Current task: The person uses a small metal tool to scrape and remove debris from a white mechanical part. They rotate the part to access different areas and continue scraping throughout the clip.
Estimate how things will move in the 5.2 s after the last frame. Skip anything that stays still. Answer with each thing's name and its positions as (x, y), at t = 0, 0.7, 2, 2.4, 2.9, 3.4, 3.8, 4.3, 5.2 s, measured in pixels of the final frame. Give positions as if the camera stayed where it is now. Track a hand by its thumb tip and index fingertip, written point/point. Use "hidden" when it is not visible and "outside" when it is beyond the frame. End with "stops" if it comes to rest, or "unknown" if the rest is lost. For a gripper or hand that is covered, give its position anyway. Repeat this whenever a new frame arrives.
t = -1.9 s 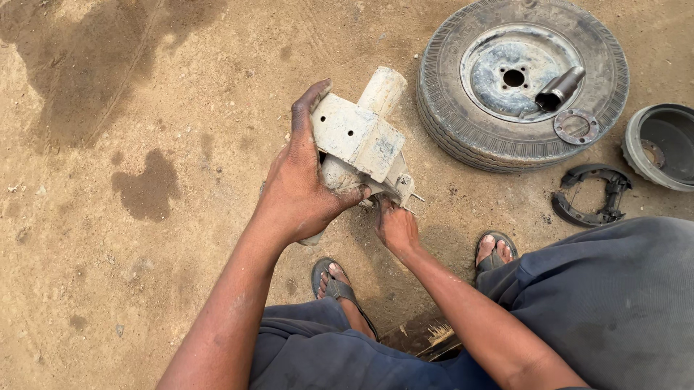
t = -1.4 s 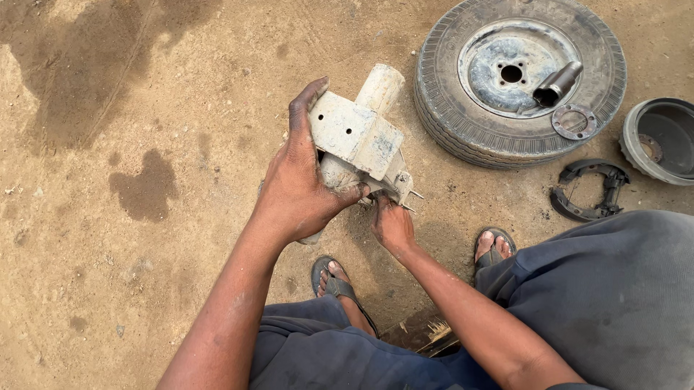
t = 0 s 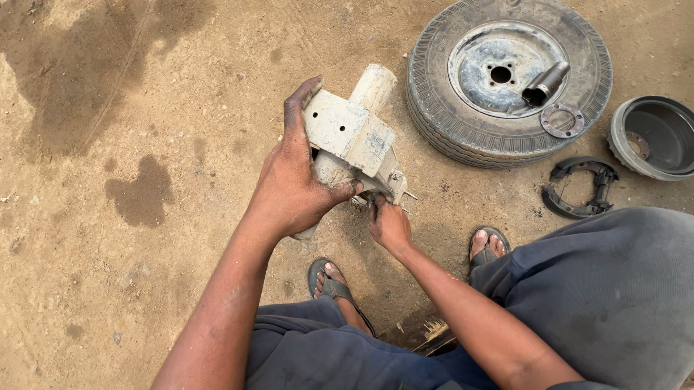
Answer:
white metal suspension arm: (354, 148) (349, 147) (341, 152) (341, 151) (340, 163) (350, 158) (353, 170) (355, 171) (350, 167)
left hand: (365, 192)/(318, 82) (357, 192)/(306, 81) (351, 194)/(296, 86) (350, 195)/(296, 85) (329, 207)/(287, 99) (337, 205)/(294, 99) (336, 212)/(296, 103) stops
right hand: (380, 215)/(380, 207) (380, 213)/(381, 211) (374, 214)/(379, 213) (378, 215)/(379, 205) (380, 215)/(382, 219) (375, 224)/(382, 232) stops

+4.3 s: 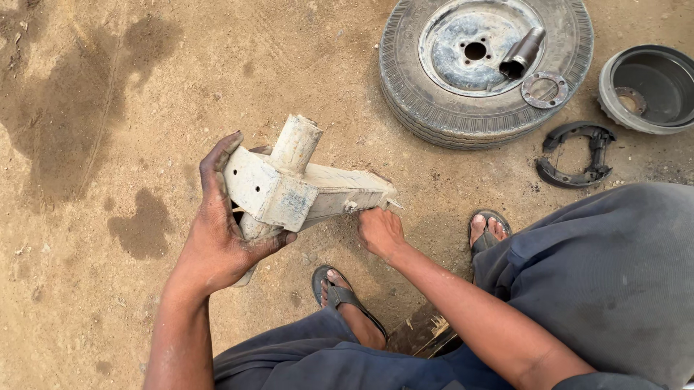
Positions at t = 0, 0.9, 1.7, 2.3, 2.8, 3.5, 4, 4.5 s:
white metal suspension arm: (307, 193) (300, 190) (291, 188) (297, 184) (291, 182) (306, 191) (364, 257) (346, 223)
thin metal scraper blade: hidden hidden hidden (360, 212) (362, 210) (409, 268) stops
left hand: (297, 239)/(235, 134) (295, 235)/(231, 129) (291, 233)/(226, 126) (290, 230)/(226, 123) (282, 230)/(214, 122) (283, 248)/(201, 156) (308, 347)/(353, 330) (320, 293)/(346, 255)
right hand: (370, 226)/(372, 230) (370, 225)/(372, 230) (366, 220)/(373, 234) (359, 219)/(371, 230) (368, 236)/(373, 224) (399, 183)/(392, 198) (407, 163)/(376, 168) (376, 187)/(378, 191)

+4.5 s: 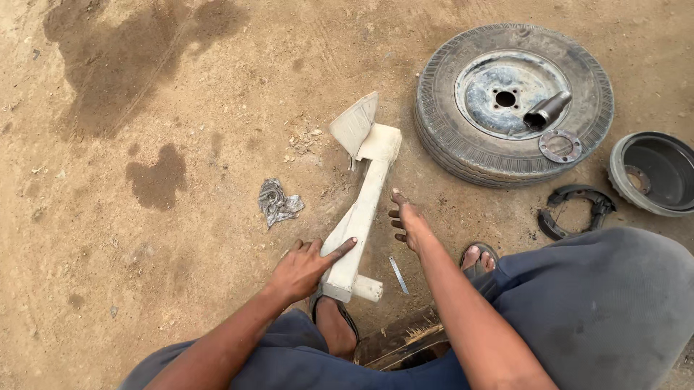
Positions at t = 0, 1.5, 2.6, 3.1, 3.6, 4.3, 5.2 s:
white metal suspension arm: (362, 208) (398, 204) (378, 154) (321, 134) (316, 124) (305, 123) (307, 120)
thin metal scraper blade: (399, 275) (399, 275) (399, 275) (399, 275) (406, 250) (389, 226) (351, 190)
left hand: (322, 266)/(356, 235) (386, 257)/(394, 199) (355, 187)/(341, 137) (291, 131)/(261, 74) (289, 111)/(265, 67) (272, 102)/(268, 94) (268, 104)/(262, 90)
right hand: (394, 188)/(392, 195) (415, 187)/(391, 187) (410, 131)/(395, 122) (369, 100)/(374, 97) (408, 248)/(415, 241) (395, 242)/(403, 218) (375, 193)/(375, 189)

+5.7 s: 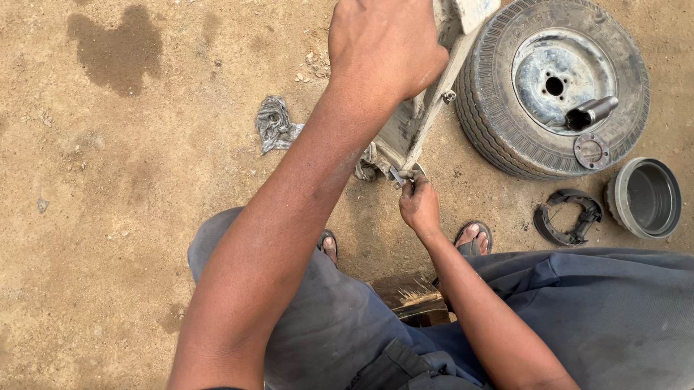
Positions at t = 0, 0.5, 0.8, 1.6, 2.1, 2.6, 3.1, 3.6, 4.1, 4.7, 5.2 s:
white metal suspension arm: (423, 106) (422, 113) (423, 115) (419, 114) (421, 114) (423, 118) (423, 111) (417, 113) (431, 136) (421, 113) (426, 89)
thin metal scraper blade: (397, 177) (386, 172) (388, 173) (389, 171) (391, 170) (393, 177) (394, 179) (400, 201) (402, 206) (426, 182) hidden
left hand: (414, 42)/(408, 20) (428, 43)/(422, 30) (432, 43)/(424, 25) (426, 45)/(415, 22) (424, 43)/(416, 23) (429, 45)/(418, 26) (422, 48)/(412, 32) (424, 48)/(408, 23) (420, 53)/(408, 41) (491, 19)/(487, 16) (522, 25)/(527, 0)
right hand: (408, 184)/(405, 178) (394, 179)/(400, 175) (392, 181)/(394, 178) (394, 182)/(401, 179) (400, 182)/(405, 179) (397, 186)/(402, 188) (396, 188)/(404, 186) (399, 209)/(405, 205) (403, 210)/(407, 202) (426, 190)/(427, 190) (418, 200)/(425, 198)

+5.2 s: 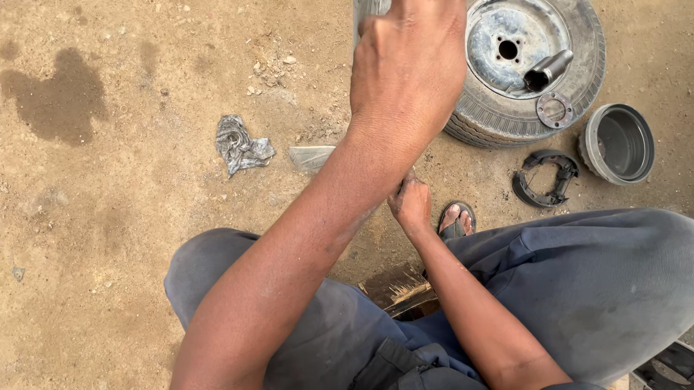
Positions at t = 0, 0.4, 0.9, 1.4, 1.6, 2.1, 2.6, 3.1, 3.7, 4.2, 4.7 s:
white metal suspension arm: (367, 87) (355, 66) (360, 38) (362, 36) (363, 26) (366, 23) (380, 17) (390, 20) stops
left hand: (451, 3)/outside (451, 7)/outside (436, 22)/outside (441, 27)/outside (446, 16)/outside (442, 31)/outside (453, 34)/outside (453, 44)/outside stops
right hand: (394, 186)/(401, 182) (396, 176)/(402, 179) (401, 165)/(401, 173) (402, 157)/(403, 161) (408, 161)/(401, 167) (406, 162)/(416, 146) (393, 167)/(401, 166) (386, 167)/(391, 174) (406, 160)/(408, 153) stops

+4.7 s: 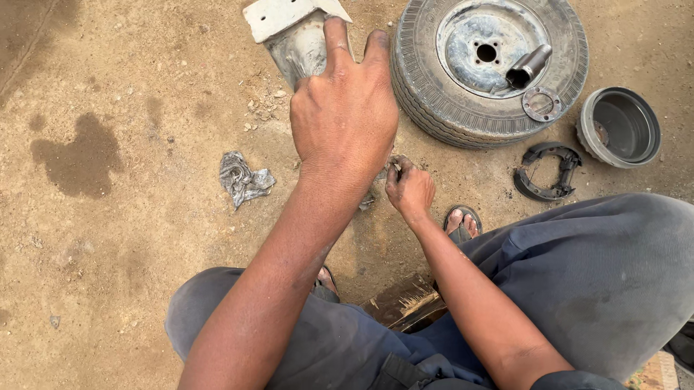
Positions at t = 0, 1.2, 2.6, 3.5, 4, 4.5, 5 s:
white metal suspension arm: (309, 60) (315, 63) (298, 57) (302, 54) (311, 60) (315, 58) (329, 59)
left hand: (369, 67)/(367, 23) (361, 71)/(368, 24) (360, 68)/(361, 26) (369, 72)/(372, 33) (372, 82)/(376, 40) (377, 80)/(381, 42) (393, 87)/(396, 52)
right hand: (386, 167)/(387, 158) (405, 171)/(397, 157) (397, 169)/(399, 163) (388, 172)/(393, 164) (383, 173)/(388, 167) (386, 176)/(387, 163) (369, 167)/(383, 162)

